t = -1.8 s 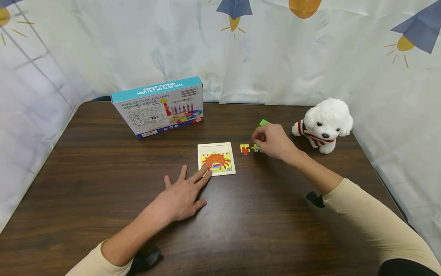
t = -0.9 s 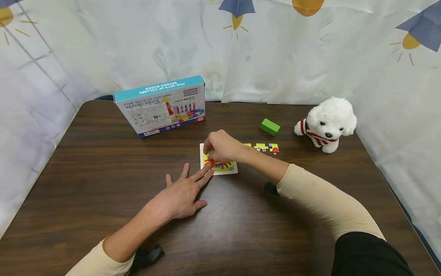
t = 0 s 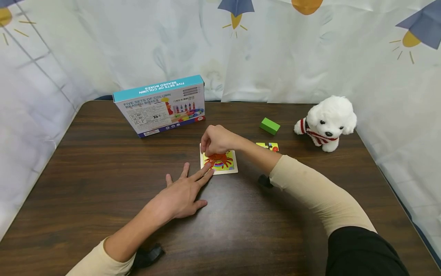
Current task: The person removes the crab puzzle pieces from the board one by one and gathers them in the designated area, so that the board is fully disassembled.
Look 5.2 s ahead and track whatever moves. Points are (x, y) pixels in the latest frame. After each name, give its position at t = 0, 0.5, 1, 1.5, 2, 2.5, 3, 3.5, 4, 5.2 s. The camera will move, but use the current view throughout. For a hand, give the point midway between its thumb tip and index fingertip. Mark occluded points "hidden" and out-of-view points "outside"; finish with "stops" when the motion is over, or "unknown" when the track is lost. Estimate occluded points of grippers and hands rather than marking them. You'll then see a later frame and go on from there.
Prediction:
yellow puzzle piece with orange crab side and tab: (208, 159) (208, 159) (208, 159) (208, 159) (208, 159) (208, 158) (207, 156) (204, 152) (219, 154) (249, 160)
right hand: (198, 155) (198, 153) (198, 153) (197, 153) (197, 152) (198, 153) (198, 150) (196, 147) (208, 149) (239, 156)

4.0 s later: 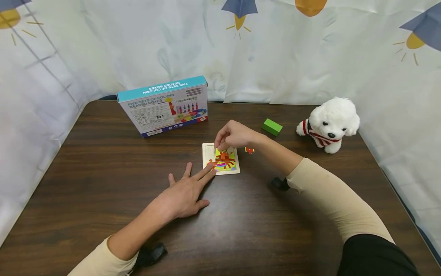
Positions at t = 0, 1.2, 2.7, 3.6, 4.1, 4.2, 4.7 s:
yellow puzzle piece with orange crab side and tab: (221, 154) (251, 161) stops
right hand: (210, 149) (241, 156) (242, 152) (213, 157) stops

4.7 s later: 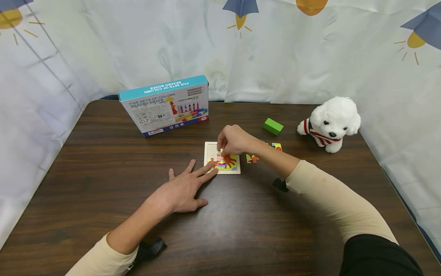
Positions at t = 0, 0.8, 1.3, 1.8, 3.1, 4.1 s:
orange crab body puzzle piece: (223, 154) (224, 155) (224, 155) (223, 154) (224, 154) (250, 156)
right hand: (213, 154) (214, 151) (215, 150) (214, 150) (216, 150) (243, 149)

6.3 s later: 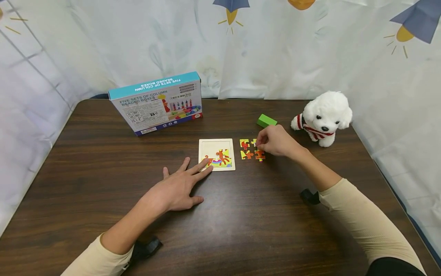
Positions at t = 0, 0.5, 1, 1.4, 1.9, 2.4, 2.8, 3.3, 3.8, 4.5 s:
yellow puzzle piece with orange crab side and socket: (225, 153) (225, 153) (225, 153) (225, 153) (223, 153) (224, 153) (228, 151) (246, 151) (264, 152) (274, 155)
right hand: (252, 148) (245, 148) (227, 150) (217, 153) (216, 155) (217, 154) (223, 153) (242, 152) (261, 154) (270, 156)

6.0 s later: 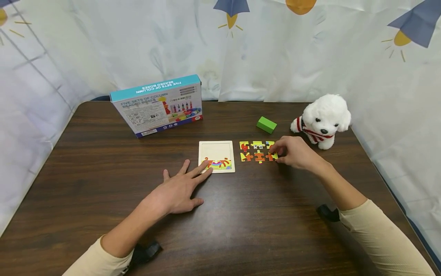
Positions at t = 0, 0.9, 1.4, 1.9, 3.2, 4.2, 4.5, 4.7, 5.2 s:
yellow corner puzzle piece with red crab legs: (207, 166) (207, 166) (207, 166) (207, 166) (206, 164) (212, 162) (226, 163) (238, 166) (247, 171)
right hand: (268, 158) (247, 156) (214, 159) (198, 163) (198, 161) (204, 158) (219, 159) (230, 162) (240, 166)

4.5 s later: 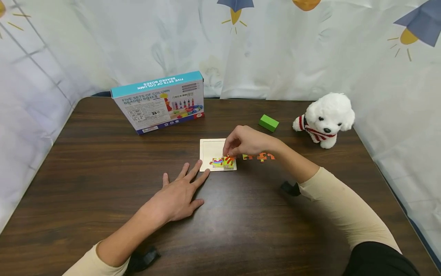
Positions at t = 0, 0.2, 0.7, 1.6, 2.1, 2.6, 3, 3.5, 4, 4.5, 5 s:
yellow corner puzzle piece with red crab legs: (228, 162) (240, 165) (249, 170) stops
right hand: (221, 157) (232, 160) (242, 164) (242, 164) (241, 164) (223, 160) (209, 160) stops

